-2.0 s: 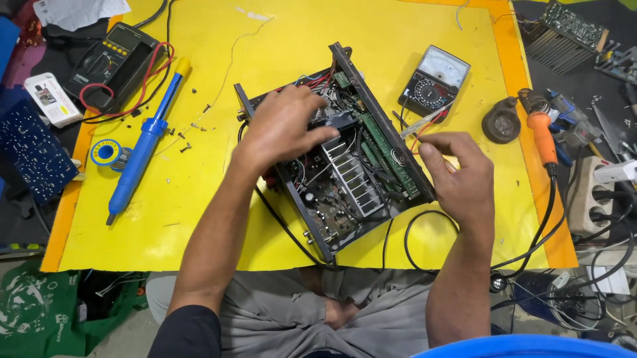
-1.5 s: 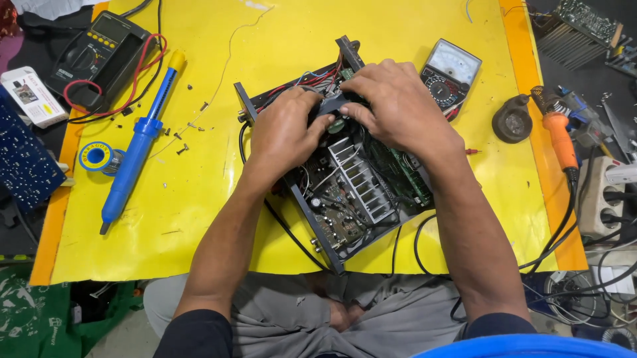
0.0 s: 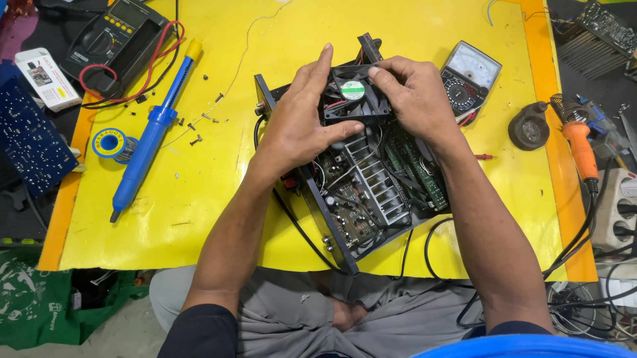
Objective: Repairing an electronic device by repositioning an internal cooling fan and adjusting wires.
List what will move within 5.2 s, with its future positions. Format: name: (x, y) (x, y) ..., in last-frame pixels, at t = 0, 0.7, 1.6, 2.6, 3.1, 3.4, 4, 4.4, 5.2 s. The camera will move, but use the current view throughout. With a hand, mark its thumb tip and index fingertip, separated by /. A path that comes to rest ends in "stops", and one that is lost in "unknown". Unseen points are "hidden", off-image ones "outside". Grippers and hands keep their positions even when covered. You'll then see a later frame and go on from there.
black cooling fan with green label: (353, 93) (341, 74) (334, 61) (342, 76) (358, 94) (358, 105) (359, 119) (357, 121) (347, 127)
left hand: (365, 128)/(328, 45) (355, 101)/(308, 51) (338, 90)/(306, 47) (361, 118)/(320, 52) (342, 111)/(350, 69) (342, 134)/(356, 85) (344, 139)/(353, 104) (341, 137)/(351, 106) (332, 124)/(332, 109)
right hand: (370, 72)/(363, 79) (374, 87)/(380, 85) (376, 83)/(374, 86) (387, 72)/(379, 44) (379, 101)/(381, 64) (376, 107)/(363, 71) (382, 126)/(375, 101) (377, 130)/(374, 105) (371, 134)/(365, 108)

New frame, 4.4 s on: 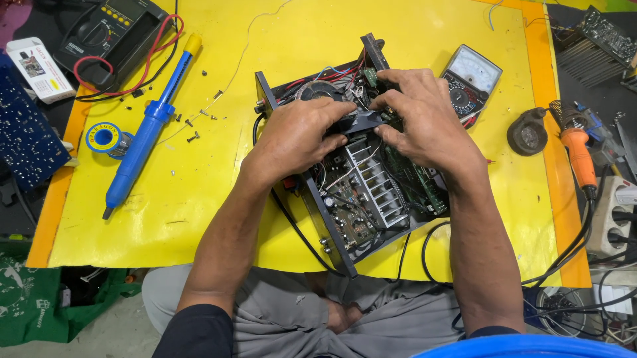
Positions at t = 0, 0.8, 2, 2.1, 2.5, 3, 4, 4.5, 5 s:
black cooling fan with green label: (358, 123) (347, 130) (356, 124) (357, 120) (354, 125) (364, 131) stops
red-handled screwdriver: hidden hidden (475, 190) (475, 190) (475, 190) (475, 190) (475, 190) (476, 180) (504, 198)
left hand: (341, 139)/(353, 108) (333, 126)/(333, 110) (349, 139)/(347, 114) (344, 134)/(344, 116) (338, 111)/(338, 92) (322, 210)/(281, 178) (321, 241)/(266, 184) (329, 248)/(291, 213) (308, 242)/(290, 214)
right hand: (378, 133)/(376, 107) (372, 137)/(366, 110) (378, 154)/(372, 139) (369, 160)/(363, 144) (447, 181)/(453, 165) (436, 203)/(458, 176) (471, 236)/(444, 211) (463, 187)/(468, 170) (408, 170)/(411, 157)

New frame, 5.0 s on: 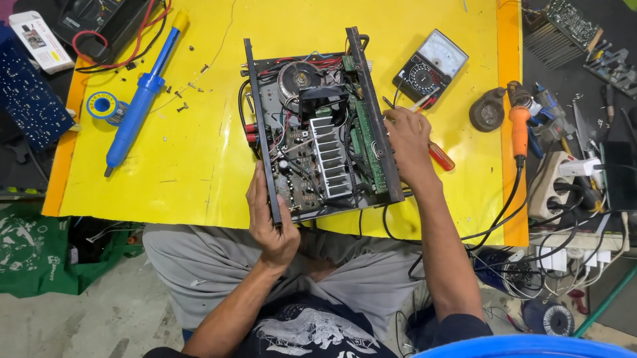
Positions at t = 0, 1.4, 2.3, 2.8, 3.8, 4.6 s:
black cooling fan with green label: (322, 99) (322, 99) (314, 104) (316, 106) (301, 107) (296, 99)
metal tweezers: (423, 100) (425, 98) (414, 149) stops
left hand: (278, 198)/(262, 173) (271, 217)/(237, 178) (306, 113)/(314, 79) (304, 117)/(310, 101) (264, 111)/(246, 69) (264, 154)/(244, 112)
right hand: (376, 143)/(379, 131) (413, 118)/(432, 107) (347, 185)/(374, 151) (345, 186)/(375, 149) (325, 119)/(321, 97) (324, 120)/(321, 100)

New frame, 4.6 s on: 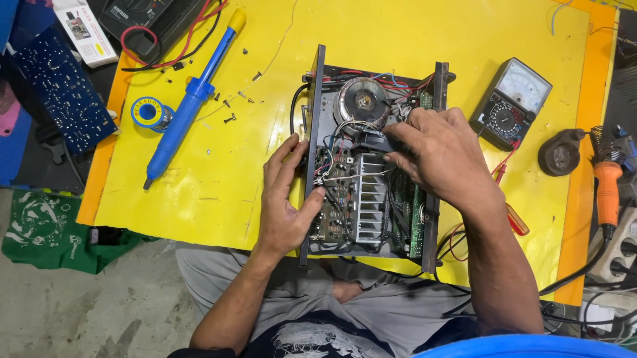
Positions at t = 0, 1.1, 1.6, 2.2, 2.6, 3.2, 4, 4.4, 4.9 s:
black cooling fan with green label: (374, 142) (379, 161) (379, 161) (379, 161) (379, 161) (379, 161) (365, 159) (361, 155) (360, 153)
left hand: (323, 193)/(306, 143) (297, 105)/(273, 76) (334, 68)/(332, 69) (299, 107)/(290, 96) (274, 157)/(255, 145) (293, 210)/(263, 204) (375, 163)/(345, 149) (358, 156)/(348, 129) (361, 148)/(353, 118)
right hand: (390, 157)/(391, 135) (461, 261)/(479, 232) (413, 260)/(435, 237) (458, 228)/(489, 208) (467, 196)/(492, 167) (471, 146)/(484, 112) (399, 219)/(402, 209) (379, 242)/(384, 226) (377, 243)/(388, 227)

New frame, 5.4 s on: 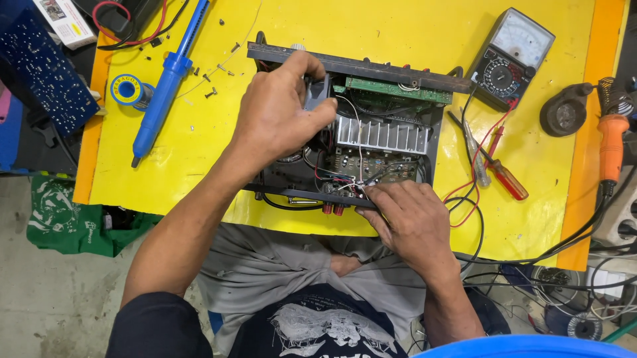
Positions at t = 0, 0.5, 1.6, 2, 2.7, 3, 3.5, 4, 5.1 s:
black cooling fan with green label: (318, 107) (313, 111) (303, 118) (319, 116) (331, 118) (322, 122) (302, 120) (309, 119) (313, 118)
left hand: (328, 104)/(321, 86) (322, 107)/(316, 94) (314, 113)/(308, 90) (327, 113)/(322, 91) (346, 120)/(332, 106) (337, 115)/(327, 103) (311, 199)/(308, 180) (319, 203)/(313, 188) (319, 201)/(312, 190)
right hand: (358, 207)/(368, 190) (389, 140)/(372, 123) (340, 124)/(349, 123) (350, 128)/(349, 106) (351, 137)/(351, 117) (332, 152)/(346, 99) (323, 157)/(329, 92) (322, 155)/(337, 93) (339, 153)/(343, 94)

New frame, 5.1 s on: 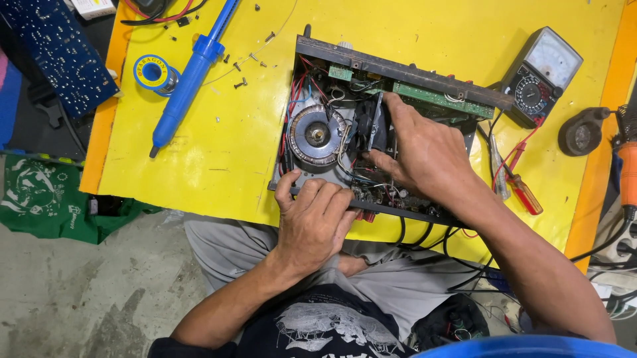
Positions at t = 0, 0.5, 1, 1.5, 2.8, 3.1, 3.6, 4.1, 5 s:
black cooling fan with green label: (373, 125) (373, 125) (369, 124) (370, 126) (375, 112) (372, 113) (363, 102) (353, 99) (298, 213)
blue-handled cutting pliers: hidden hidden hidden hidden hidden hidden outside outside (380, 234)
left hand: (359, 209)/(351, 196) (358, 207)/(351, 195) (357, 208)/(351, 196) (371, 223)/(357, 188) (353, 130)/(356, 111) (351, 130)/(352, 119) (342, 127)/(335, 84) (334, 121)/(336, 86) (296, 239)/(264, 186)
right hand: (378, 159)/(389, 99) (376, 154)/(386, 94) (371, 154)/(384, 94) (365, 163)/(378, 99) (603, 161)/(597, 168) (620, 157)/(616, 161) outside outside (372, 238)/(380, 203)

